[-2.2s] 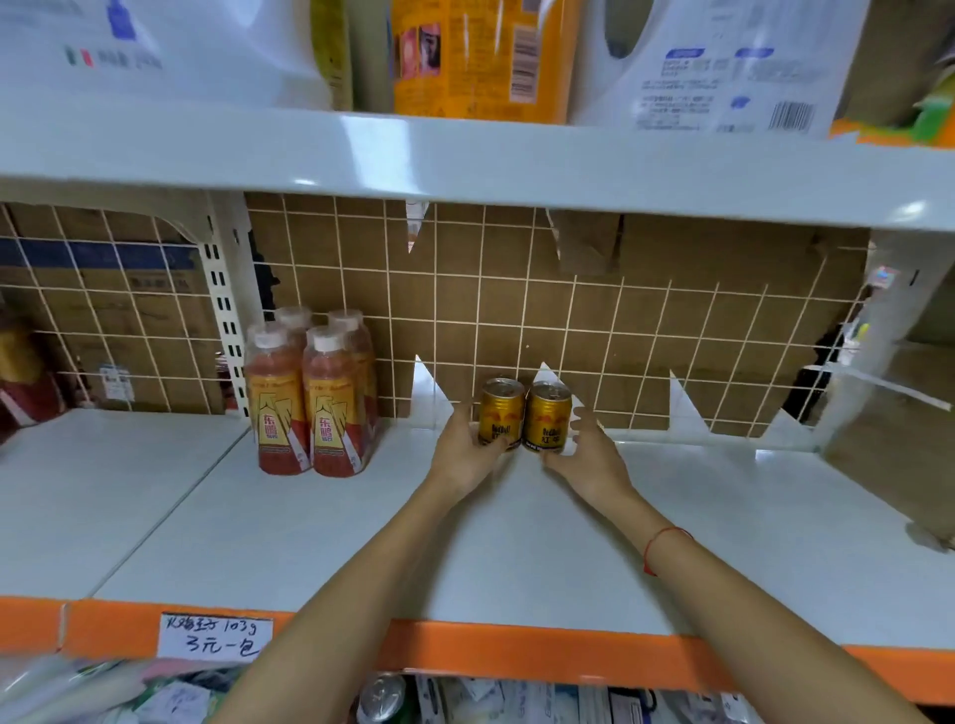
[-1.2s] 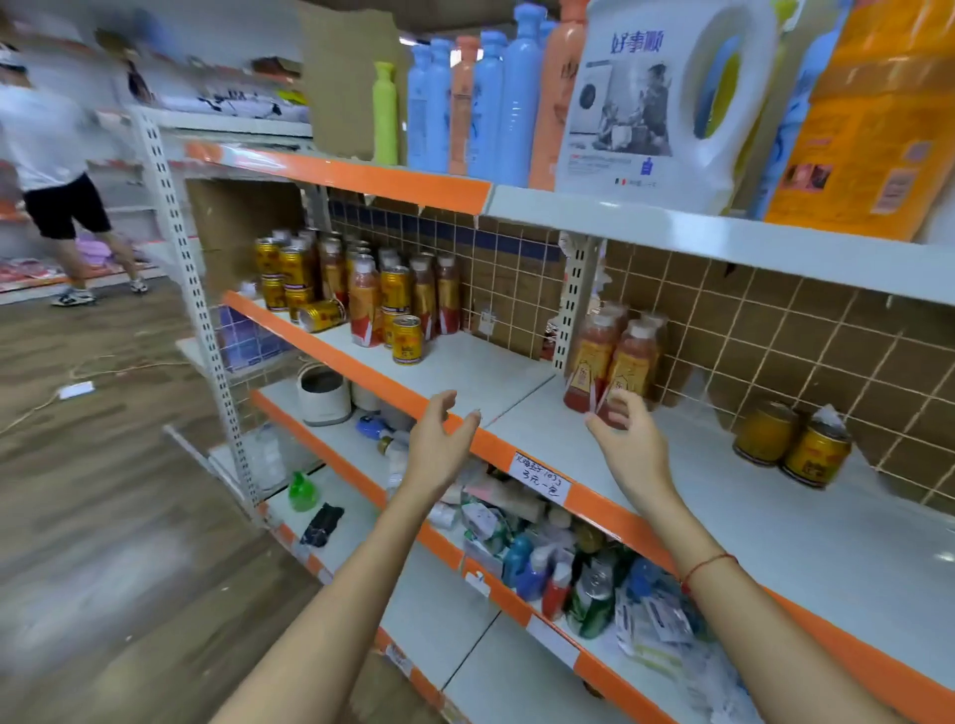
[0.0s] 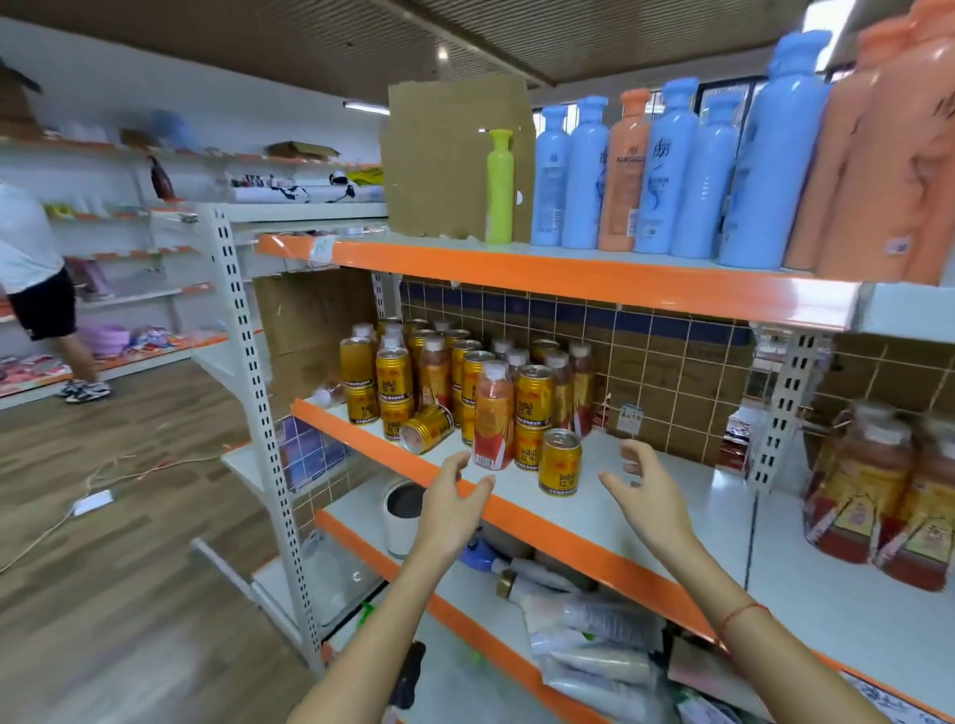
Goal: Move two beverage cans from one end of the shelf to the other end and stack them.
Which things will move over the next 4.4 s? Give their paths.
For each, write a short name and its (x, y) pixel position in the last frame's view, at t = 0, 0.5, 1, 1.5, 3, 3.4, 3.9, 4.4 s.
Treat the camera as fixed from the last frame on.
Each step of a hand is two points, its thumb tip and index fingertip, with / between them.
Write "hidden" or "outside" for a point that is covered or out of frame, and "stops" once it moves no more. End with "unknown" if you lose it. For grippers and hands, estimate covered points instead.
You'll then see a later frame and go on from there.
gold Red Bull can: (534, 394) (534, 394) (542, 387) (547, 391) (597, 473) (658, 498) (857, 590) outside
gold Red Bull can: (560, 463) (560, 463) (559, 461) (574, 467) (663, 485) (743, 525) outside outside
left hand: (489, 471)/(471, 449) (526, 401)/(508, 381) (549, 389)/(536, 351) (554, 393)/(541, 348) (609, 479)/(601, 425) (673, 510)/(666, 447) (904, 617)/(888, 524) outside
right hand: (600, 468)/(619, 442) (580, 437)/(601, 412) (552, 461)/(568, 422) (564, 467)/(574, 430) (649, 492)/(664, 442) (716, 531)/(750, 466) outside outside

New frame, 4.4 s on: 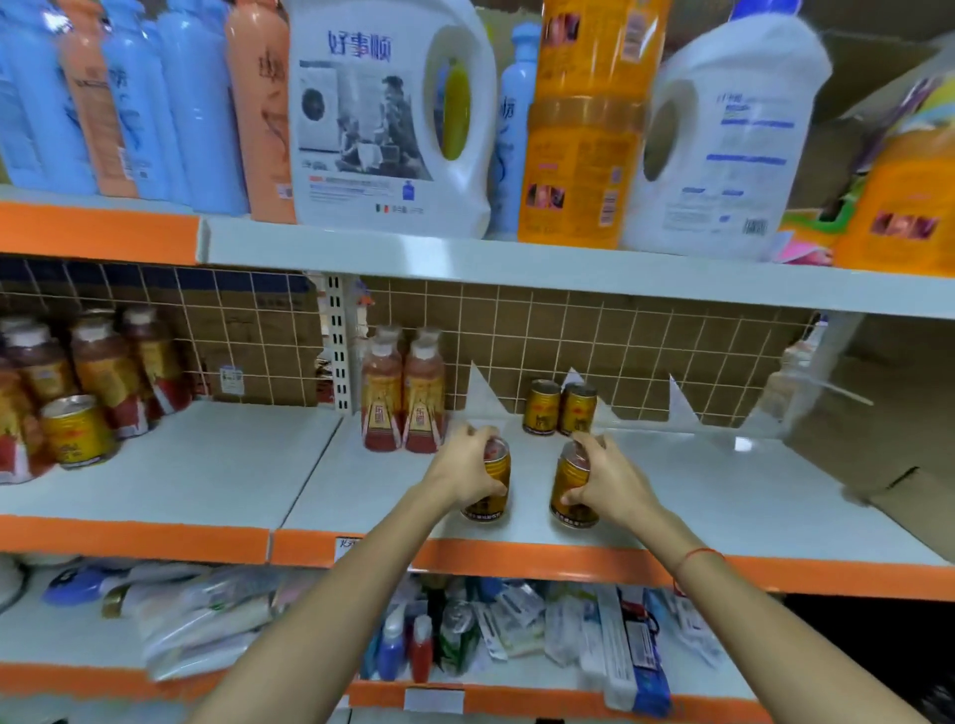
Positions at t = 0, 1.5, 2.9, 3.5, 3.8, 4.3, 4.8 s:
gold Red Bull can: (488, 479) (557, 372) (550, 366) stops
gold Red Bull can: (575, 484) (595, 372) (585, 366) stops
left hand: (504, 487)/(494, 428) (573, 382)/(568, 356) (559, 399)/(543, 374) stops
right hand: (558, 497)/(573, 430) (586, 386)/(590, 352) (570, 395)/(594, 359) (571, 398)/(587, 369) (572, 397)/(588, 368) stops

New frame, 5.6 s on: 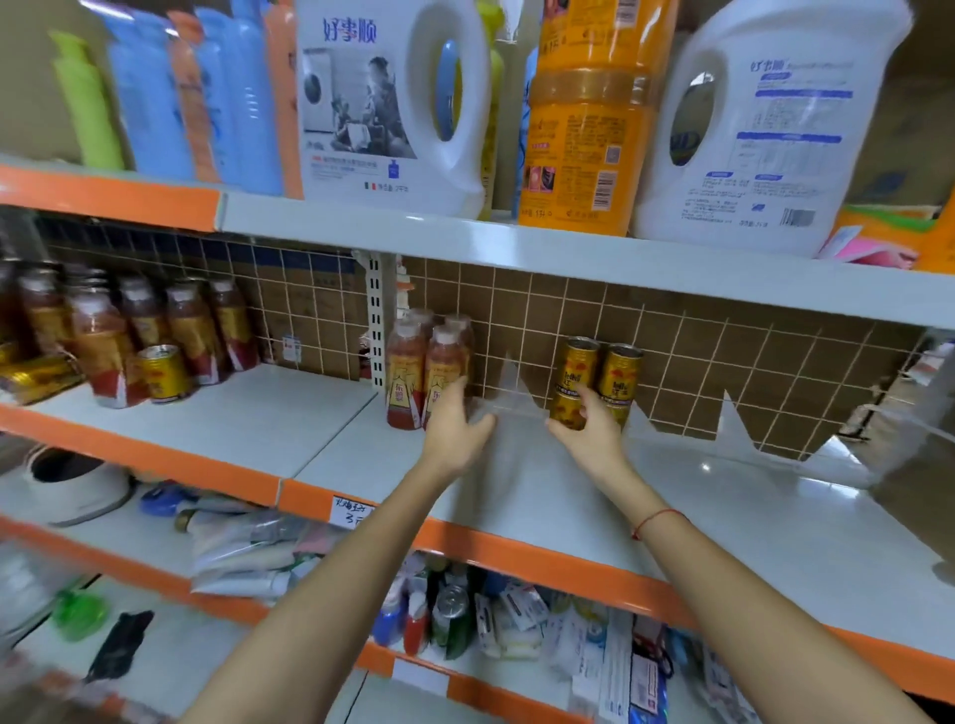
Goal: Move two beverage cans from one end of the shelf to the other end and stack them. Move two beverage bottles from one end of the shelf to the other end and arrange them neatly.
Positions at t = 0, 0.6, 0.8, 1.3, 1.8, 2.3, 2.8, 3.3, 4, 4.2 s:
red drink bottle with yellow label: (195, 334) (195, 334) (195, 334) (195, 334) (195, 334) (195, 334) (195, 334) (193, 334) (210, 361) (209, 361)
left hand: (494, 411)/(469, 376) (225, 424)/(187, 399) (128, 413)/(95, 388) outside (14, 364)/outside (66, 332)/(49, 315) (109, 337)/(88, 314) (120, 340)/(94, 317) (111, 353)/(98, 326) (122, 354)/(102, 328)
right hand: (543, 421)/(572, 382) (338, 406)/(367, 360) (256, 401)/(293, 357) (108, 396)/(159, 359) (119, 355)/(160, 327) (156, 344)/(186, 319) (165, 324)/(180, 310) (152, 308)/(177, 295) (178, 329)/(192, 308) (162, 328)/(201, 311)

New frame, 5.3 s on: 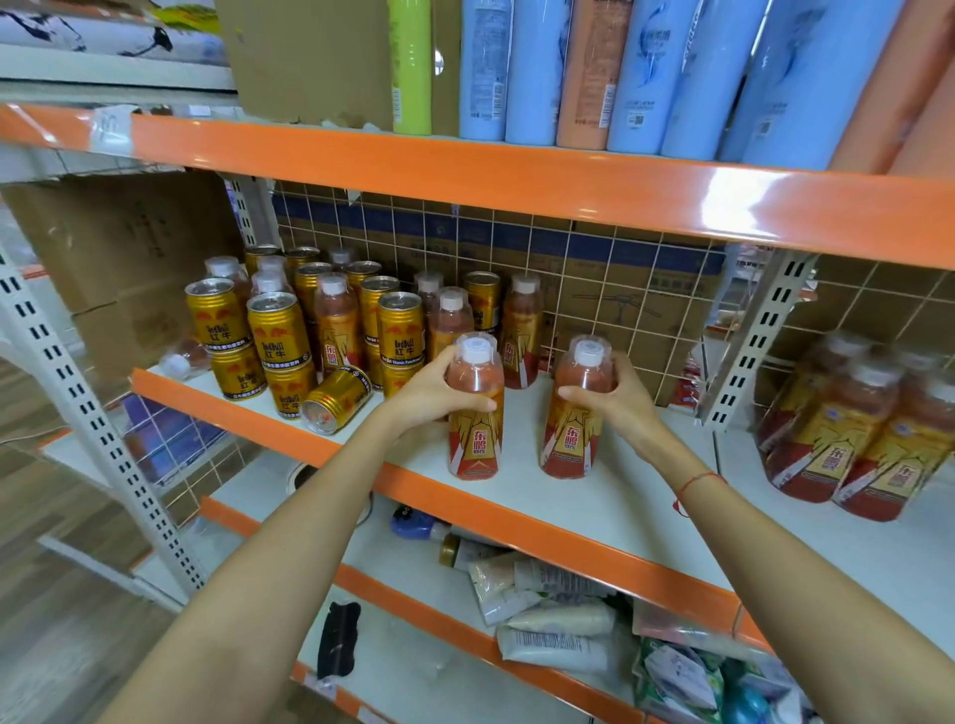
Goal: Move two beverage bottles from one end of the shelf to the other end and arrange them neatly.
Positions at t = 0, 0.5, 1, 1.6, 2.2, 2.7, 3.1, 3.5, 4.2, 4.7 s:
red drink bottle with yellow label: (475, 408) (475, 406) (504, 397) (723, 445) (843, 485) (843, 486) (843, 476) (848, 466) stops
red drink bottle with yellow label: (576, 408) (576, 405) (624, 403) (881, 468) (933, 509) (929, 507) (917, 496) (908, 484) stops
left hand: (497, 405)/(479, 349) (508, 427)/(449, 381) (538, 418)/(483, 375) (773, 482)/(696, 418) (895, 526)/(813, 457) (869, 545)/(801, 453) (861, 535)/(831, 466) (868, 522)/(817, 460) stops
right hand: (558, 391)/(586, 356) (537, 428)/(598, 396) (582, 425)/(643, 400) (841, 497)/(935, 470) (903, 540)/outside (906, 571)/outside (903, 557)/outside (892, 544)/(953, 499) (893, 542)/outside (899, 543)/outside

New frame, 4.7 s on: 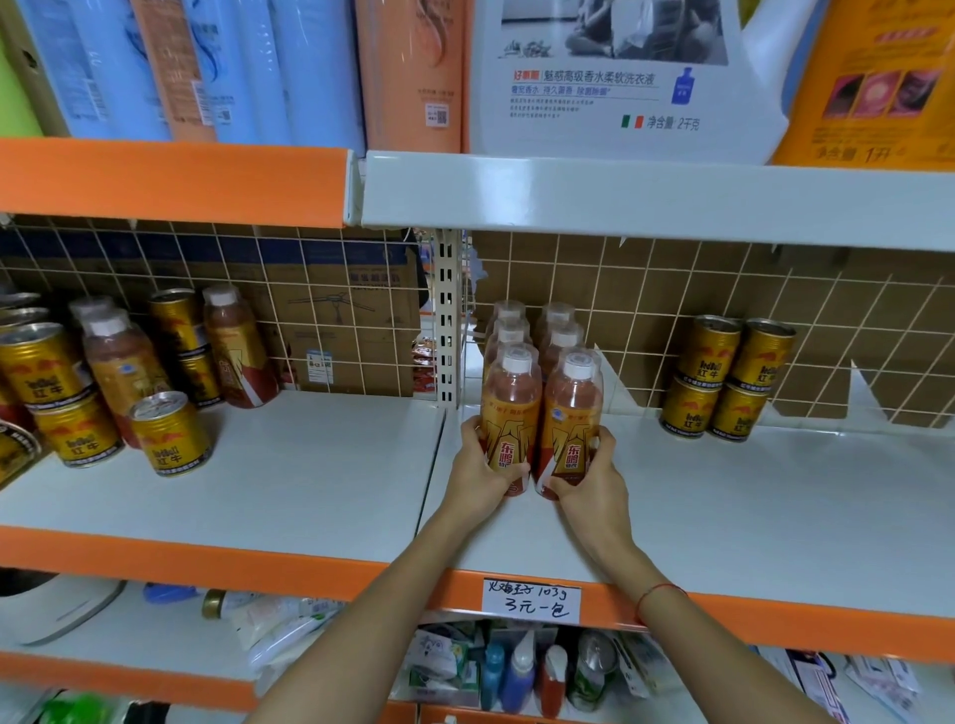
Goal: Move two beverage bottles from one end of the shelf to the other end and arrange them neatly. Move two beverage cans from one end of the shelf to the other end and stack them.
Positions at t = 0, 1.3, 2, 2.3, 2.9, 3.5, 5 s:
gold Red Bull can: (42, 364) (42, 364) (42, 364) (42, 364) (42, 364) (48, 363) (135, 459)
gold Red Bull can: (170, 433) (170, 433) (170, 433) (170, 433) (170, 433) (170, 434) (215, 446)
left hand: (526, 464)/(489, 417) (367, 473)/(334, 434) outside outside (5, 440)/outside (67, 368)/(6, 323) (143, 481)/(119, 416)
right hand: (550, 475)/(588, 426) (453, 466)/(473, 436) (60, 509)/(107, 456) (77, 468)/(118, 431) (139, 431)/(174, 380) (149, 449)/(183, 382) (193, 474)/(229, 391)

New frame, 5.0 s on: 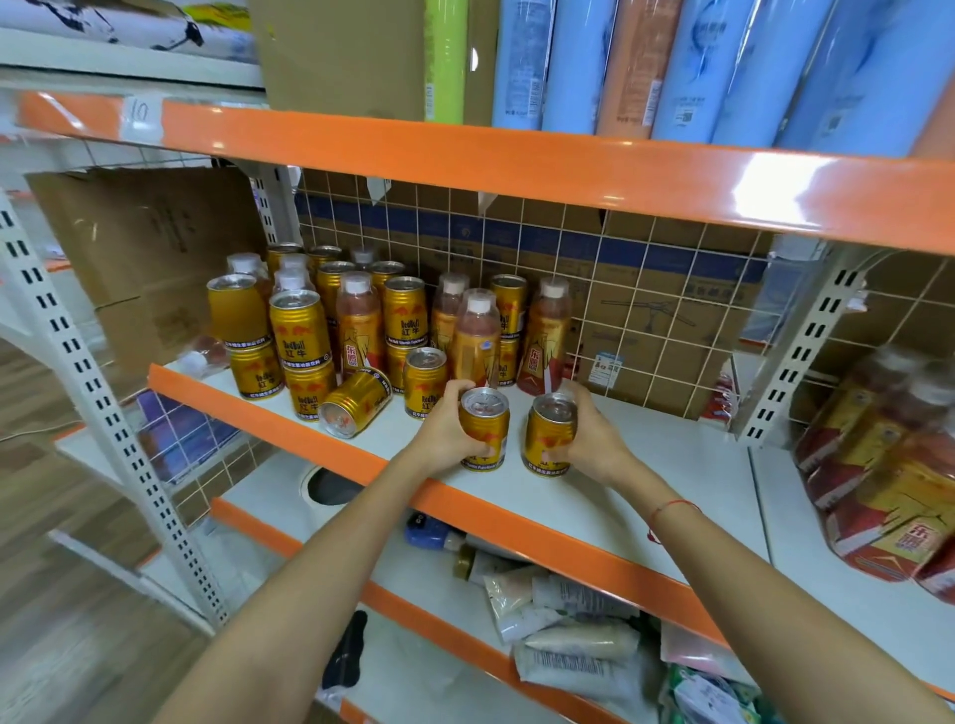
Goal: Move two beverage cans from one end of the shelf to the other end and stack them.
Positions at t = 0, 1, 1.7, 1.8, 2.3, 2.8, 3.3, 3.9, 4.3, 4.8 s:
gold Red Bull can: (482, 428) (528, 431) outside outside outside outside outside outside outside outside
gold Red Bull can: (549, 434) (615, 445) outside outside outside outside outside outside outside outside
left hand: (495, 452)/(475, 387) (545, 473)/(528, 382) outside outside outside outside outside outside outside outside
right hand: (537, 457)/(564, 384) (587, 464)/(642, 400) outside outside outside outside outside outside outside outside

